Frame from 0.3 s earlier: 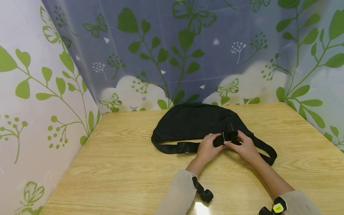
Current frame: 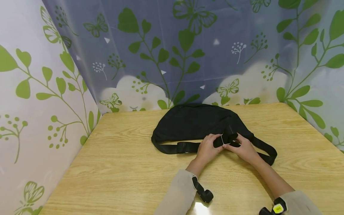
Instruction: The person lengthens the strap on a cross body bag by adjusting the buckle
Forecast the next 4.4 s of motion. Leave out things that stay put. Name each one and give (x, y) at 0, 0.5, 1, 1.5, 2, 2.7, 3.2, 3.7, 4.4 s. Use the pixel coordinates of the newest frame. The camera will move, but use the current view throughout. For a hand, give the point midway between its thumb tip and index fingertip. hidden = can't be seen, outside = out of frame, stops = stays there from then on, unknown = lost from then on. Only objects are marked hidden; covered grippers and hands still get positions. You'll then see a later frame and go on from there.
left hand: (220, 138) (221, 138) (223, 138) (222, 137) (220, 133) (222, 134) (221, 135) (220, 133) (218, 131)

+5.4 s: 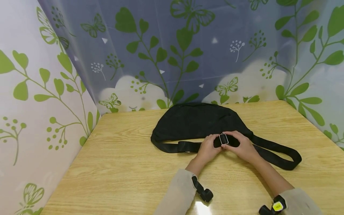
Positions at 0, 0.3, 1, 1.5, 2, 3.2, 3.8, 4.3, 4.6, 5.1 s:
right hand: (220, 138) (224, 134) (226, 132) (224, 133) (227, 130) (228, 130) (227, 131) (228, 130) (226, 131) (225, 132)

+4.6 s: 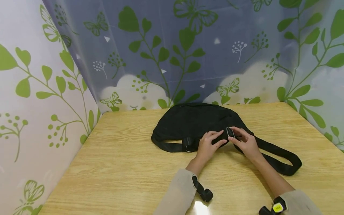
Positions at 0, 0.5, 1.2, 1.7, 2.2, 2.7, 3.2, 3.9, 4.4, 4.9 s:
left hand: (222, 135) (222, 134) (222, 136) (221, 134) (222, 136) (222, 136) (221, 134) (218, 133) stops

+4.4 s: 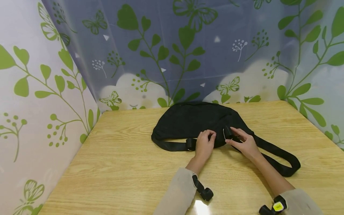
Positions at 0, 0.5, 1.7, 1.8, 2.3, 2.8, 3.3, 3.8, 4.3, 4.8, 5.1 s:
left hand: (214, 133) (216, 132) (214, 133) (215, 133) (217, 132) (221, 137) (223, 137) (219, 132) (217, 129) (215, 127) (211, 127)
right hand: (226, 132) (225, 132) (226, 132) (226, 132) (224, 135) (223, 135) (223, 135) (225, 135) (230, 135) (235, 134) (235, 133)

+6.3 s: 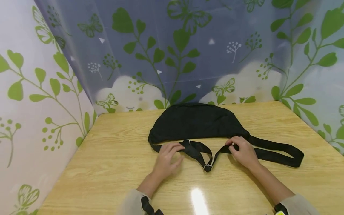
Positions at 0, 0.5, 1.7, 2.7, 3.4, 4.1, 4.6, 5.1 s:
left hand: (183, 149) (163, 144) (149, 141) (148, 143) (177, 175) (193, 185) (226, 197) outside
right hand: (225, 143) (205, 160) (223, 144) (192, 159) (189, 190) (217, 139) (232, 133) (232, 133)

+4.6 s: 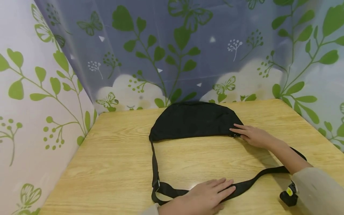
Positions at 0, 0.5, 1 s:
left hand: (228, 195) outside unknown

